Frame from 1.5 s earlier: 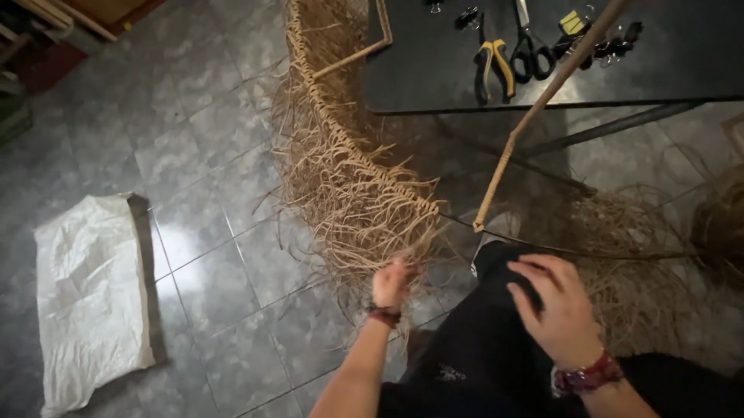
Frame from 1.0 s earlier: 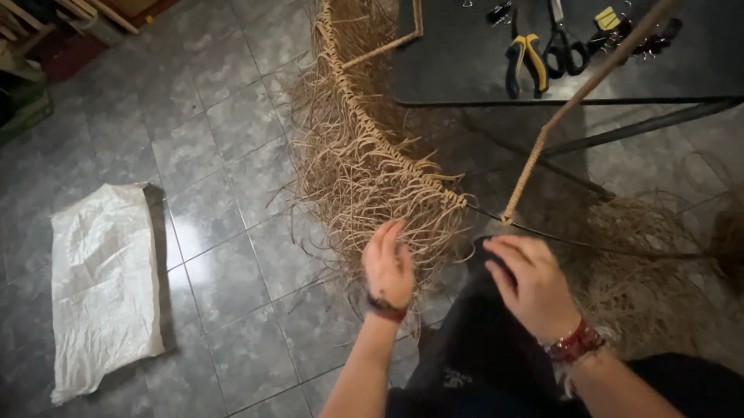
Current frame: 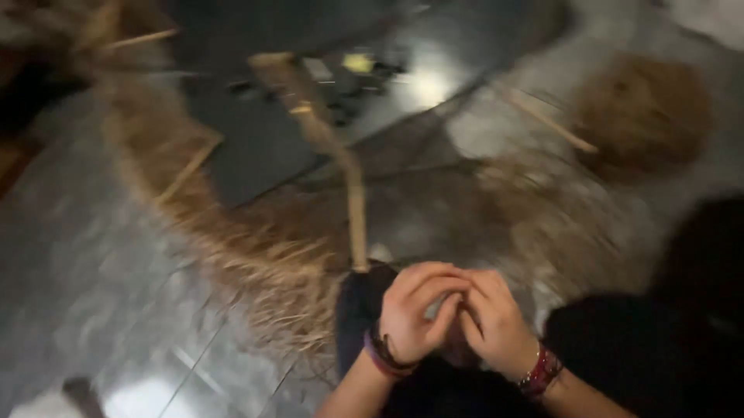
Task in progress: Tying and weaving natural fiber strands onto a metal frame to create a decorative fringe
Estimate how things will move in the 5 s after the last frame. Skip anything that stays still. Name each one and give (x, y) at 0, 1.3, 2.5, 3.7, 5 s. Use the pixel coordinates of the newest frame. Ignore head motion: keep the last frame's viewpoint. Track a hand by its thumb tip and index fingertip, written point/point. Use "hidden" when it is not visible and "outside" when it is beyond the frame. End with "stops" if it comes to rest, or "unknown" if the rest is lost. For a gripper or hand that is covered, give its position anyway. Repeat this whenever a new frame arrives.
single tan fiber strand: hidden hidden (536, 389) (511, 274) (575, 316)
left hand: (455, 288)/(464, 281) (557, 229)/(553, 233) (480, 289)/(448, 254) (523, 299)/(543, 299) (500, 367)/(526, 326)
right hand: (459, 300)/(451, 287) (542, 256)/(539, 255) (636, 317)/(606, 313) (510, 361)/(509, 362) (565, 332)/(545, 348)

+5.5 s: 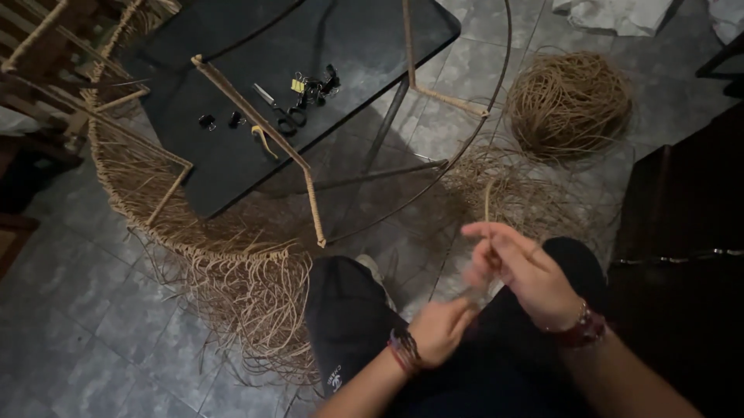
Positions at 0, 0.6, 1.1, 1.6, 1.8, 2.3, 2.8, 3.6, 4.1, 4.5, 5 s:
single tan fiber strand: (485, 250) (427, 241) (421, 262) (385, 276) (392, 279) (407, 280) (418, 278) (384, 273) (388, 268) (402, 288) (389, 287)
left hand: (476, 311)/(475, 317) (449, 260)/(458, 285) (455, 319)/(454, 321) (374, 271)/(396, 288) (384, 275)/(416, 262) (339, 275)/(371, 263) (386, 304)/(398, 283) (313, 310)/(304, 310) (327, 299)/(327, 306) (395, 303)/(394, 278) (394, 301)/(385, 287)
right hand: (492, 242)/(468, 239) (495, 244)/(481, 254) (424, 235)/(419, 258) (401, 282)/(410, 315) (405, 283)/(423, 318) (452, 277)/(448, 282) (446, 280)/(455, 284) (463, 253)/(472, 264) (448, 257)/(462, 271) (409, 290)/(417, 292) (397, 296)/(399, 289)

